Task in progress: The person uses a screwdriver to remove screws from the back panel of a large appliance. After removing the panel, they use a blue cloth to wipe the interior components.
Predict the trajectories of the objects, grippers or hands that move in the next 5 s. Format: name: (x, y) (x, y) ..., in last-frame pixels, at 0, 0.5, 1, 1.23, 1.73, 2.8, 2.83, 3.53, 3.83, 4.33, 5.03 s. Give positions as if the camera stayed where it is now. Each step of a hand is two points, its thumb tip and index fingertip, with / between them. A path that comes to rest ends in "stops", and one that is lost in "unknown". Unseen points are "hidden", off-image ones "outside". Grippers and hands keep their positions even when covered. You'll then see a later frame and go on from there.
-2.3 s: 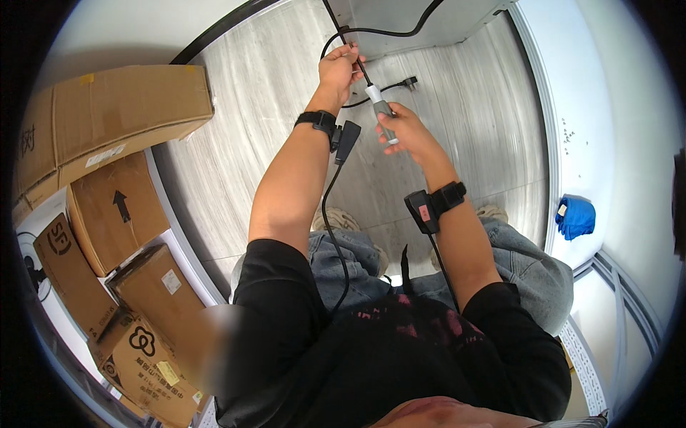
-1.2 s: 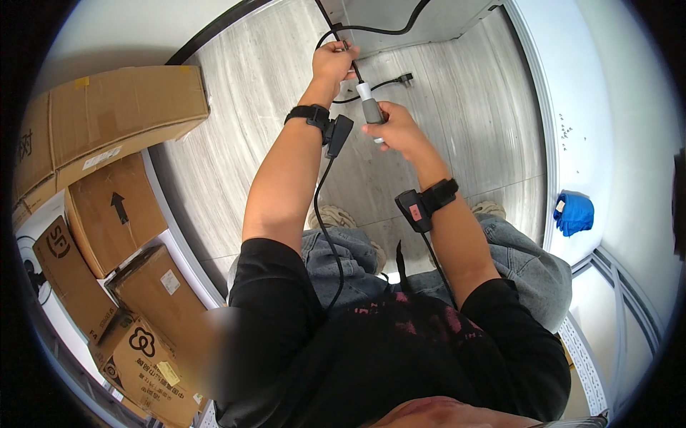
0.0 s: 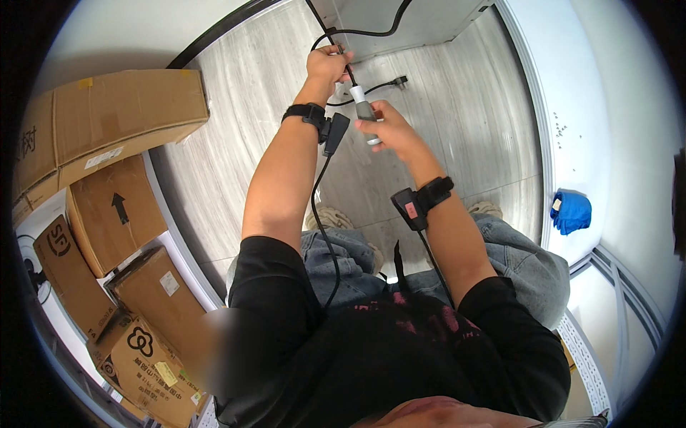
screwdriver with gray and white handle: (359, 97) (361, 97) (362, 97) (361, 96) (361, 97) (427, 108) (438, 111) (537, 158) (540, 160) (519, 132) (369, 105)
small metal screw: hidden hidden hidden hidden hidden (415, 54) (429, 56) (553, 115) (553, 119) hidden hidden
left hand: (351, 55)/(344, 50) (352, 53)/(346, 50) (351, 55)/(346, 53) (351, 55)/(345, 51) (349, 55)/(345, 51) (412, 49)/(419, 53) (426, 51)/(431, 56) (551, 117)/(550, 114) (549, 121)/(550, 118) (512, 99)/(508, 102) (356, 69)/(364, 68)
right hand: (358, 123)/(364, 110) (360, 122)/(363, 110) (359, 125)/(362, 109) (360, 121)/(364, 107) (363, 119)/(368, 106) (426, 132)/(429, 119) (436, 135)/(440, 123) (528, 174)/(530, 165) (531, 174)/(533, 167) (510, 152)/(512, 141) (372, 126)/(374, 117)

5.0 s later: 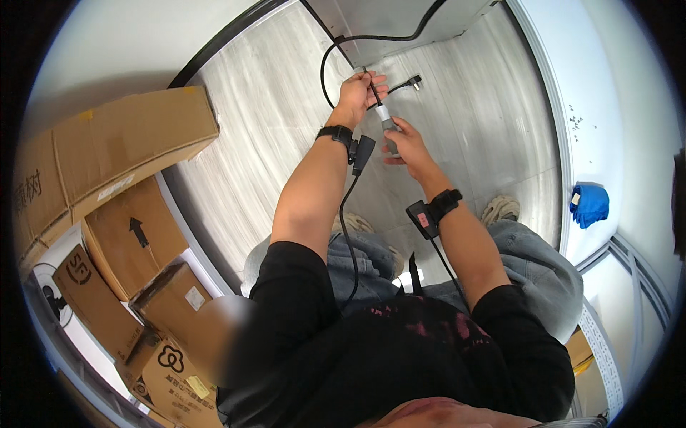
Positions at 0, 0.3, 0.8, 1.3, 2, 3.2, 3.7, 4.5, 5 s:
left hand: (365, 75)/(373, 73) (359, 75)/(362, 71) (359, 74)/(362, 68) (360, 75)/(361, 70) stops
right hand: (388, 133)/(388, 123) (385, 124)/(382, 117) (382, 126)/(381, 117) (376, 128)/(382, 112) (370, 134)/(379, 110) (375, 133)/(383, 123) (379, 134)/(391, 122) (378, 133)/(385, 120) (373, 134)/(383, 122)

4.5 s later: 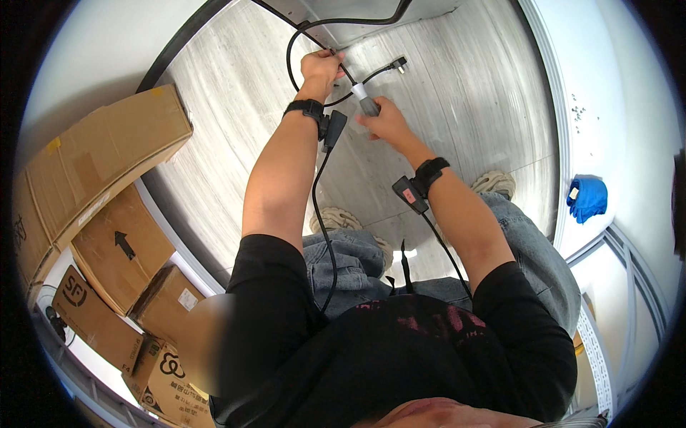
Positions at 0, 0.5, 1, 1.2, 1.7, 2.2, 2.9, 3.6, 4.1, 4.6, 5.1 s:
screwdriver with gray and white handle: (359, 91) (357, 93) (356, 93) (355, 95) (356, 95) (355, 95) (357, 95) (357, 95) (420, 97) (518, 111) (548, 125)
small metal screw: hidden hidden hidden hidden hidden hidden (331, 49) (334, 51) (399, 46) (520, 57) (560, 90)
left hand: (341, 55)/(337, 54) (341, 54)/(336, 55) (342, 54)/(337, 54) (342, 53)/(336, 54) (341, 53)/(338, 53) (336, 54)/(338, 52) (326, 52)/(338, 51) (329, 51)/(338, 50) (393, 45)/(402, 45) (514, 54)/(518, 55) (559, 94)/(558, 89)
right hand: (361, 121)/(369, 106) (356, 123)/(366, 107) (357, 124)/(365, 110) (359, 118)/(364, 109) (360, 121)/(364, 113) (361, 118)/(365, 108) (358, 124)/(363, 112) (358, 124)/(362, 112) (423, 124)/(423, 110) (510, 134)/(512, 120) (537, 143)/(540, 131)

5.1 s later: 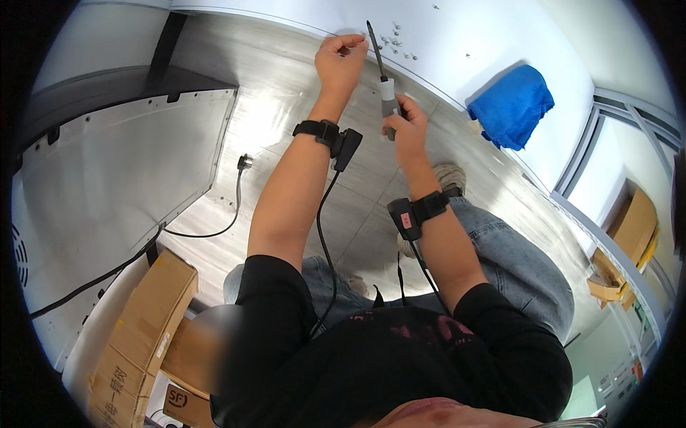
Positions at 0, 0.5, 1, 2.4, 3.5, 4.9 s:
screwdriver with gray and white handle: (386, 85) (380, 77) (265, 129) (272, 111) stops
left hand: (365, 43)/(362, 39) (364, 47)/(361, 40) (252, 130)/(253, 129) (241, 97)/(243, 94) (249, 92)/(246, 95) (248, 93)/(247, 95)
right hand: (386, 117)/(385, 98) (379, 112)/(378, 92) (280, 150)/(278, 140) (288, 118)/(288, 111) (285, 127)/(289, 116) (288, 132)/(289, 114)

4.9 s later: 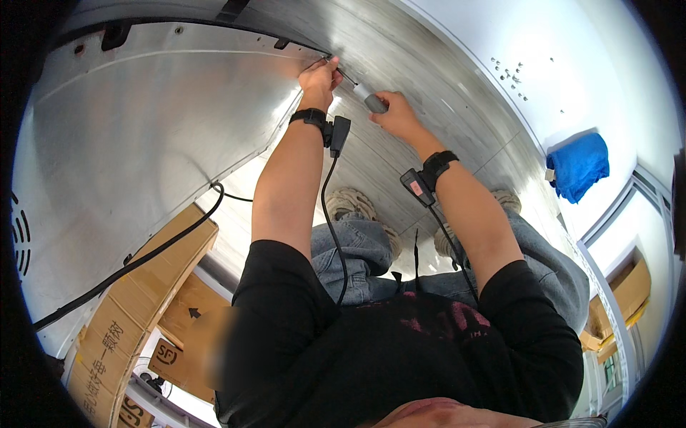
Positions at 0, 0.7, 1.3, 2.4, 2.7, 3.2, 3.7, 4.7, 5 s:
screwdriver with gray and white handle: (360, 90) (360, 91) (359, 91) (360, 92) (359, 93) (358, 94) (359, 95) (421, 91) (458, 105)
small metal screw: hidden hidden hidden (326, 61) (324, 60) (323, 58) (326, 58) (408, 37) (464, 26)
left hand: (335, 60)/(333, 62) (333, 62)/(328, 61) (334, 63)/(329, 61) (323, 58)/(329, 59) (321, 59)/(330, 59) (320, 60)/(331, 56) (322, 59)/(331, 56) (403, 31)/(406, 31) (466, 30)/(465, 30)
right hand: (370, 114)/(373, 96) (366, 112)/(372, 98) (366, 115)/(373, 96) (369, 117)/(377, 97) (368, 118)/(376, 98) (367, 114)/(375, 95) (366, 115)/(373, 100) (419, 118)/(423, 103) (452, 130)/(456, 115)

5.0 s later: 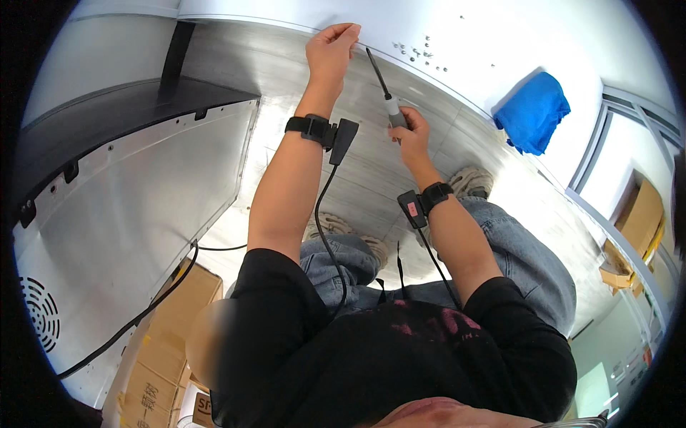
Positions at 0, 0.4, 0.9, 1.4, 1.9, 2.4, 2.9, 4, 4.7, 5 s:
screwdriver with gray and white handle: (390, 102) (387, 118) (381, 111) (317, 129) (295, 140) stops
small metal screw: (358, 27) (384, 40) (386, 39) hidden hidden hidden hidden hidden hidden hidden
left hand: (360, 29)/(361, 29) (383, 44)/(382, 39) (384, 44)/(383, 33) (281, 128)/(282, 125) (269, 128)/(268, 125) (269, 130)/(265, 125) (269, 127)/(265, 126) stops
right hand: (392, 128)/(392, 111) (390, 141)/(392, 127) (387, 136)/(388, 123) (330, 148)/(331, 135) (305, 156)/(308, 142) (302, 151)/(307, 145) (309, 143)/(311, 143) (299, 152)/(306, 147) (306, 150)/(305, 133) (305, 151)/(310, 146)

